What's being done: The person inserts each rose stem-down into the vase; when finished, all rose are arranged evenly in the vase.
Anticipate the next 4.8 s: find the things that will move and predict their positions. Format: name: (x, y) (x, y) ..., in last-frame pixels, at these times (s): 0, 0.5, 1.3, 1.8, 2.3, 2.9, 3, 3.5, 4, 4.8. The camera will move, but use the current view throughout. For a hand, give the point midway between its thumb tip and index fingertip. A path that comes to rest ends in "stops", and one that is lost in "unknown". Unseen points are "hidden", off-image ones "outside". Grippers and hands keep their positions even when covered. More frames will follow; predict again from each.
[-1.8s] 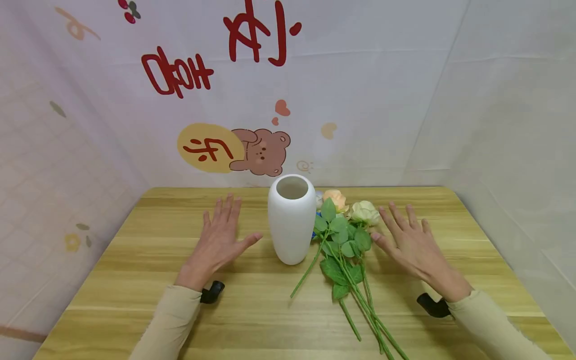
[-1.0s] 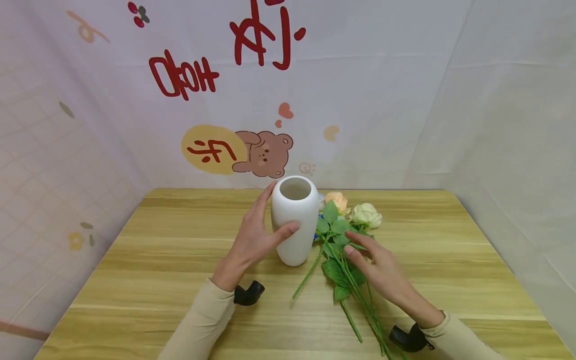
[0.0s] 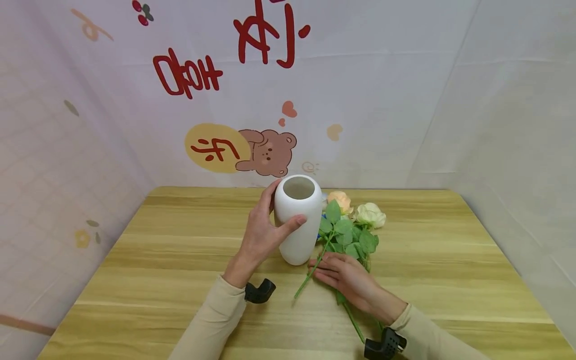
peach rose: (339, 202) (339, 200) (355, 150) (381, 77) (376, 20) (351, 64) (340, 85) (343, 82) (333, 94) (322, 105)
right hand: (322, 258) (324, 253) (345, 223) (359, 165) (336, 133) (314, 160) (312, 162) (311, 154) (309, 158) (307, 163)

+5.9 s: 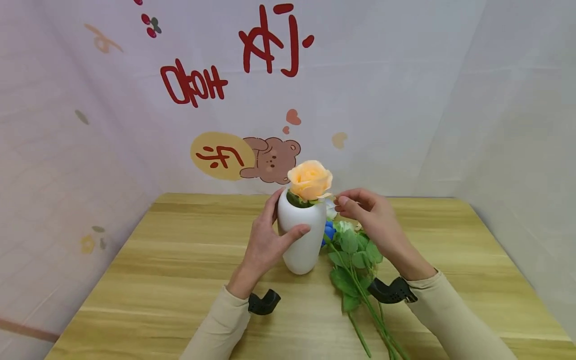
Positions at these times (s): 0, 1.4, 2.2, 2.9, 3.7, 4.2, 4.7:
deep blue rose: (328, 232) (328, 232) (332, 222) (367, 168) (455, 85) (477, 33) (506, 9)
right hand: (338, 201) (360, 289) (366, 286) (382, 244) (409, 185) (407, 150) (398, 114)

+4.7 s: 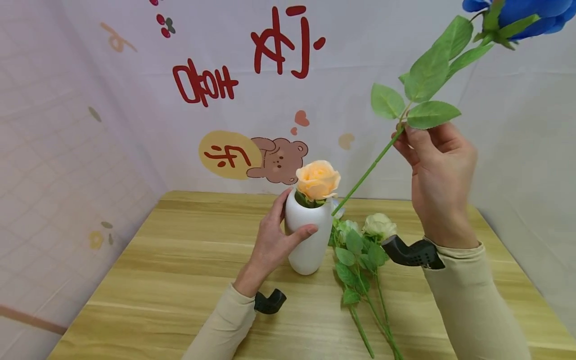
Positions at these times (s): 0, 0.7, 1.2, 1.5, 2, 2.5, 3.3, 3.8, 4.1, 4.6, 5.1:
deep blue rose: (522, 15) (524, 17) (418, 50) (385, 77) (384, 106) (380, 109) (369, 122) (380, 120) (378, 122) (377, 112) (377, 112)
right hand: (409, 117) (393, 113) (351, 148) (336, 169) (333, 187) (346, 177) (348, 158) (354, 156) (354, 156) (365, 178) (371, 224)

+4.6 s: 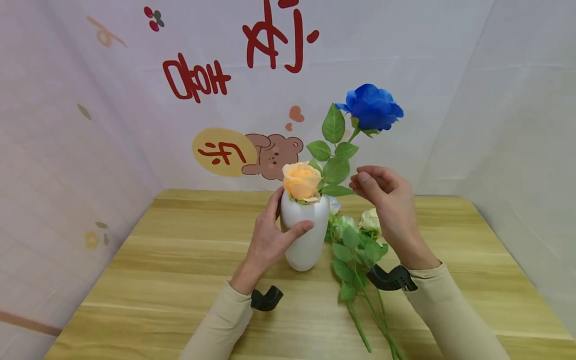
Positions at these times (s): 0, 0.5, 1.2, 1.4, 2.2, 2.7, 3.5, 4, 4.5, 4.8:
light green rose: (345, 225) (345, 225) (345, 225) (345, 225) (365, 176) (440, 108) (541, 45) (532, 36) (490, 60) (470, 76)
right hand: (359, 174) (366, 221) (362, 278) (360, 284) (375, 245) (406, 197) (449, 122) (427, 122) (388, 142) (373, 153)

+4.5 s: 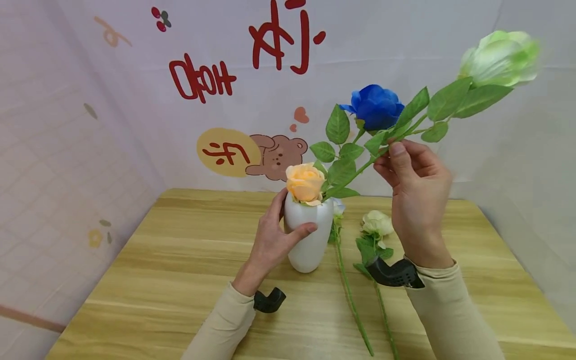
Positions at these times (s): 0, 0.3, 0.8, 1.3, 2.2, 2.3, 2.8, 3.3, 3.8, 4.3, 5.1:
light green rose: (500, 60) (479, 77) (468, 79) (437, 82) (396, 127) (395, 130) (399, 127) (379, 129) (383, 142) stops
right hand: (394, 144) (378, 155) (375, 158) (353, 168) (330, 199) (329, 201) (339, 191) (334, 193) (341, 205) (370, 226) (354, 253)

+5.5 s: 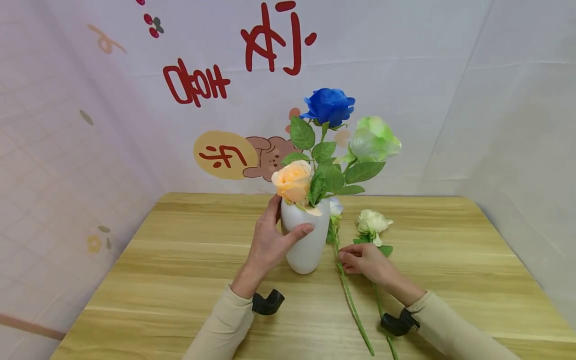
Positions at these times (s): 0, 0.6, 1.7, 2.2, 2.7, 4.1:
pale blue-white rose: (336, 207) hidden (540, 58) (545, 55) (549, 52) (454, 95)
right hand: (340, 257) (353, 241) (434, 159) (457, 129) (430, 136) (350, 175)

